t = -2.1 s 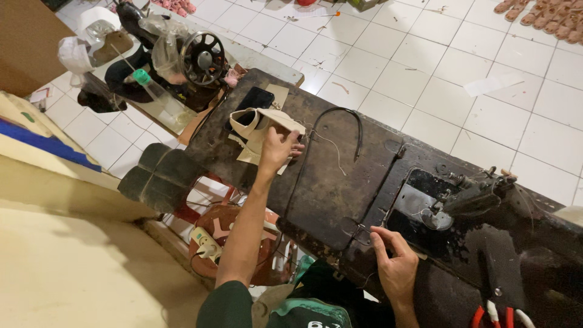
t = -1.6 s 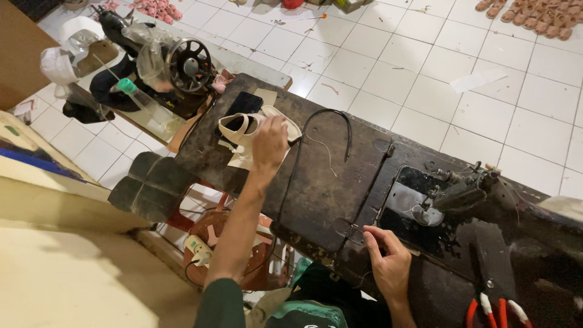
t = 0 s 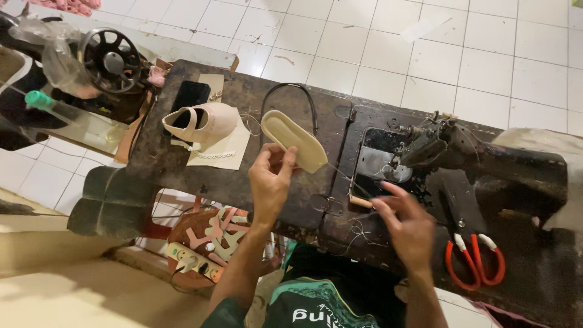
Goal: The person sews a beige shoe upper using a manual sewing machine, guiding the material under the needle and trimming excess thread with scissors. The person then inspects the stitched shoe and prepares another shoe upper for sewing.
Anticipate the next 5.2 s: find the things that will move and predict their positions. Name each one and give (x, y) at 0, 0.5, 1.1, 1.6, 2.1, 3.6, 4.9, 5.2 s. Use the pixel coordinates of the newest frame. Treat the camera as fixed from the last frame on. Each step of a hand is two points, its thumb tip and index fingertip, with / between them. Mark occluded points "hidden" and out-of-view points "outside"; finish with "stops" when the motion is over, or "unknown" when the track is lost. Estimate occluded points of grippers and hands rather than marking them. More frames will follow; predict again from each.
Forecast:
beige shoe insole: (294, 141) (305, 154) (309, 158) (320, 170) (319, 170) (325, 200) (243, 127) (246, 114)
red-handled scissors: (465, 233) (461, 242) (436, 268) (381, 230) (374, 238) (378, 226) (372, 219) (375, 213)
left hand: (296, 151)/(294, 152) (305, 159)/(299, 147) (314, 164)/(310, 153) (327, 173)/(326, 164) (329, 174)/(331, 168) (332, 203)/(325, 194) (243, 134)/(223, 121) (263, 135)/(256, 121)
right hand: (378, 203)/(385, 185) (451, 251)/(477, 238) (429, 266)/(430, 251) (398, 235)/(362, 238) (400, 236)/(360, 249) (359, 222)/(368, 206) (365, 220)/(358, 214) (374, 207)/(361, 217)

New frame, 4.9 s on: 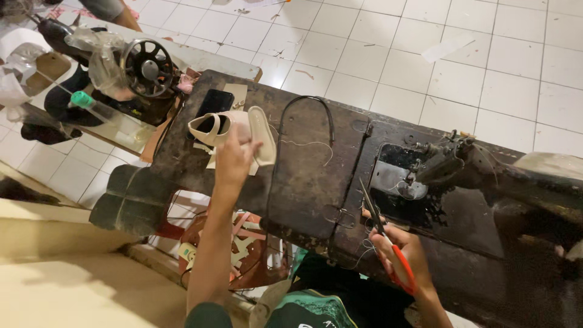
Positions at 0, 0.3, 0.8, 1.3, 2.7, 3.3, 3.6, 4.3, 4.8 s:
beige shoe insole: (262, 136) (267, 123) (262, 135) stops
red-handled scissors: (384, 235) (388, 230) (388, 231) (390, 232) (461, 251) (488, 253) stops
left hand: (261, 143)/(244, 130) (281, 145)/(275, 131) (271, 63)/(270, 66) (306, 21)/outside (408, 247)/(411, 231) (410, 242)/(413, 231) (399, 231)/(410, 218) (383, 203)/(391, 192) (381, 208)/(384, 206)
right hand: (377, 236)/(370, 229) (387, 224)/(373, 233) (384, 228)/(372, 232) (386, 228)/(375, 232) (458, 239)/(480, 230) (433, 249)/(434, 249) (419, 205)/(424, 202) (375, 218)/(386, 184) (385, 222)/(388, 196)

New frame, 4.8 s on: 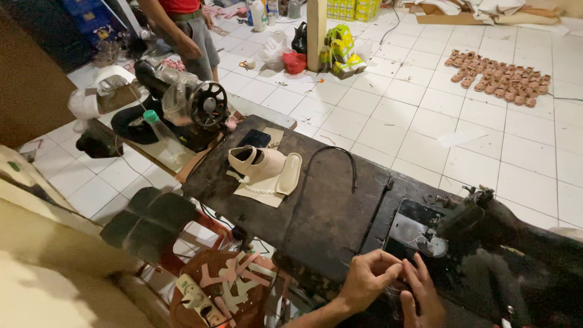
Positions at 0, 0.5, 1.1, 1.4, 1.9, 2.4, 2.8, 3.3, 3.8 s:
beige shoe upper with strap: hidden hidden outside outside outside outside (458, 319) (428, 313) (427, 311)
left hand: (398, 265)/(401, 265) (423, 288)/(421, 288) (442, 290)/(441, 283) outside outside outside (450, 319)/(456, 312) (404, 278)/(409, 285) (427, 302)/(437, 289)
right hand: (402, 284)/(405, 257) (412, 323)/(424, 288) outside/(450, 295) outside outside outside outside (474, 324)/(471, 311) (467, 318)/(467, 308)

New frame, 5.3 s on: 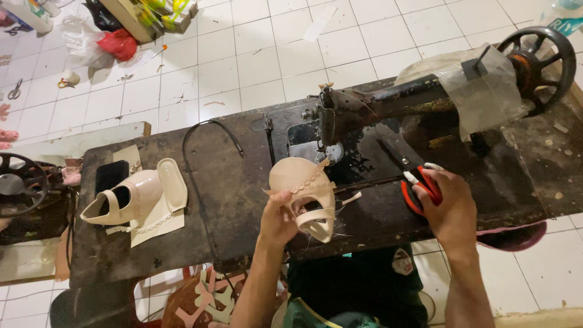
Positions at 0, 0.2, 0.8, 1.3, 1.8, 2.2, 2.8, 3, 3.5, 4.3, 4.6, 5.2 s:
red-handled scissors: (411, 173) (408, 179) (365, 230) (389, 202) (406, 209) (371, 214) (359, 228) (375, 214) (401, 186) (419, 184) (422, 177) (429, 180)
beige shoe upper with strap: (303, 194) (302, 198) (310, 209) (325, 219) (338, 193) (297, 192) (294, 197) (300, 200) (300, 196) (327, 183) (331, 182) (352, 208)
left hand: (286, 192)/(301, 184) (283, 190)/(298, 192) (293, 202)/(308, 191) (327, 213)/(327, 207) (345, 231)/(334, 203) (307, 208)/(298, 182) (304, 210)/(294, 185) (309, 215)/(301, 185) (310, 210)/(301, 183) (309, 200)/(318, 198) (315, 201)/(324, 193) (344, 213)/(348, 202)
right hand: (417, 188)/(426, 172) (410, 196)/(417, 172) (368, 246)/(355, 235) (362, 219)/(366, 204) (368, 213)/(386, 199) (357, 222)/(353, 213) (357, 235)/(347, 237) (359, 221)/(359, 220) (365, 200)/(378, 187) (410, 197)/(429, 173) (422, 190)/(435, 166) (360, 205)/(354, 177)

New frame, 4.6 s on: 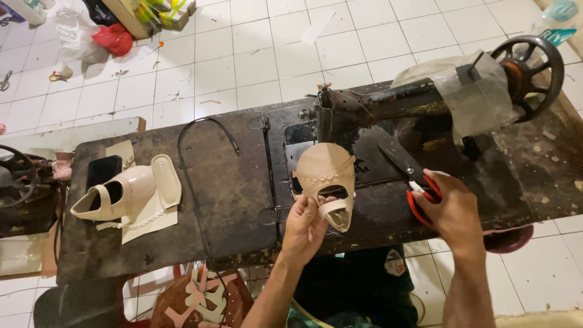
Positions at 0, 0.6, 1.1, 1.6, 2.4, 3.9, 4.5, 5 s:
beige shoe upper with strap: (326, 182) (346, 209) (336, 209) (327, 207) (318, 200) (329, 216) (324, 200) (319, 190)
left hand: (309, 201)/(319, 193) (338, 214)/(342, 203) (333, 218)/(335, 207) (317, 211)/(319, 204) (309, 203)/(304, 181) (317, 214)/(321, 192) (317, 195)/(309, 166) (307, 180)/(297, 160)
right hand: (415, 193)/(428, 169) (354, 206)/(349, 179) (352, 195)/(351, 182) (348, 199)/(340, 178) (347, 198)/(345, 175) (355, 199)/(345, 187) (341, 204)/(344, 188) (337, 189)/(345, 171)

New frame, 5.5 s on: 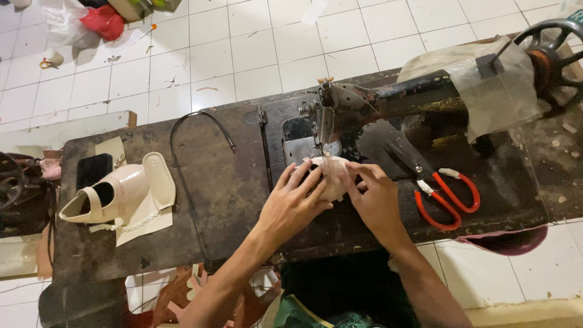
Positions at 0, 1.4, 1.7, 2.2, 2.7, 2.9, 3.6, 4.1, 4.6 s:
beige shoe upper with strap: (328, 179) (322, 175) (317, 193) (293, 198) (326, 206) (337, 207) (315, 187) (341, 194) (328, 209)
left hand: (330, 206)/(327, 178) (299, 182)/(302, 176) (314, 216)/(320, 202) (325, 221)/(324, 208) (300, 239)/(315, 227) (308, 246)/(318, 222) (312, 198)/(312, 185) (309, 201)/(310, 185) (319, 201)/(316, 203)
right hand: (342, 175)/(347, 162) (357, 189)/(353, 161) (357, 188)/(358, 166) (330, 214)/(333, 201) (404, 186)/(366, 173) (363, 200)/(343, 189) (353, 185)/(337, 174) (344, 185)/(337, 174) (347, 193)/(342, 188)

